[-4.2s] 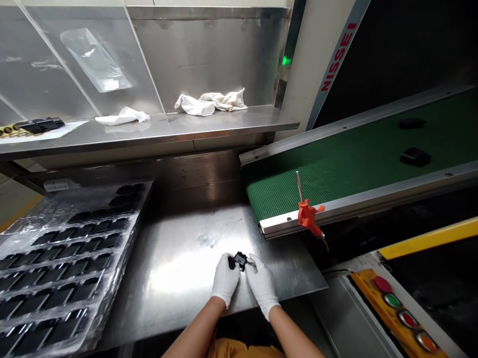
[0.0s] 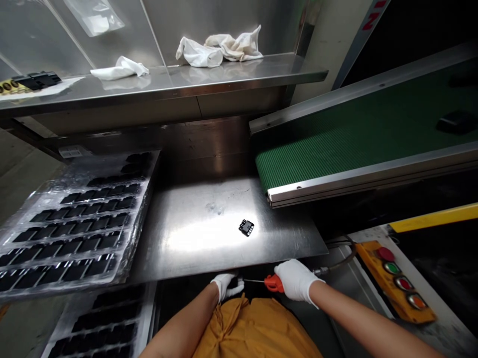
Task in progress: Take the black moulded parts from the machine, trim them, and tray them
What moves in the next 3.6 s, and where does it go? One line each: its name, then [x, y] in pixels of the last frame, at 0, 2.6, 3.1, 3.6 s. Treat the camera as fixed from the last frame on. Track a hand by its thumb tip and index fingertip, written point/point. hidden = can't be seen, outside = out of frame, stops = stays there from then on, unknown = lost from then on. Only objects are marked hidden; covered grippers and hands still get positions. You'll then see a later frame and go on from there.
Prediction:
left hand: [240, 273]/[240, 276] [244, 279]/[238, 278] [237, 268]/[234, 266] [236, 272]/[235, 268]

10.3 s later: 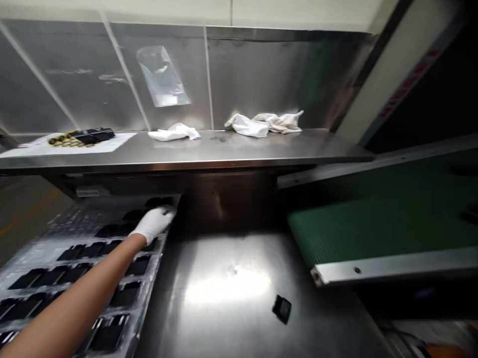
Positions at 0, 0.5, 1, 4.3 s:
black moulded plastic part: [282, 308] [300, 316] outside hidden
left hand: [176, 214]/[176, 216] [304, 342]/[297, 303] outside outside

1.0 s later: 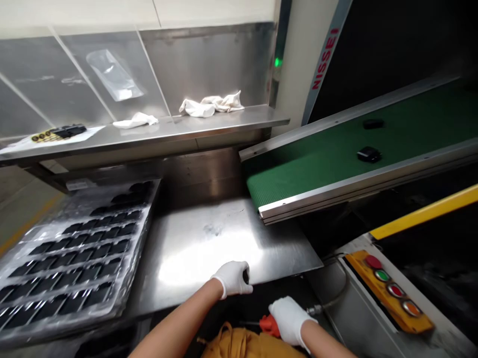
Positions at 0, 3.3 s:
orange air blow gun: [269, 324] [269, 309]
left hand: [249, 293]/[247, 278] [241, 292]/[233, 306]
right hand: [282, 337]/[277, 326] [284, 319]/[278, 312]

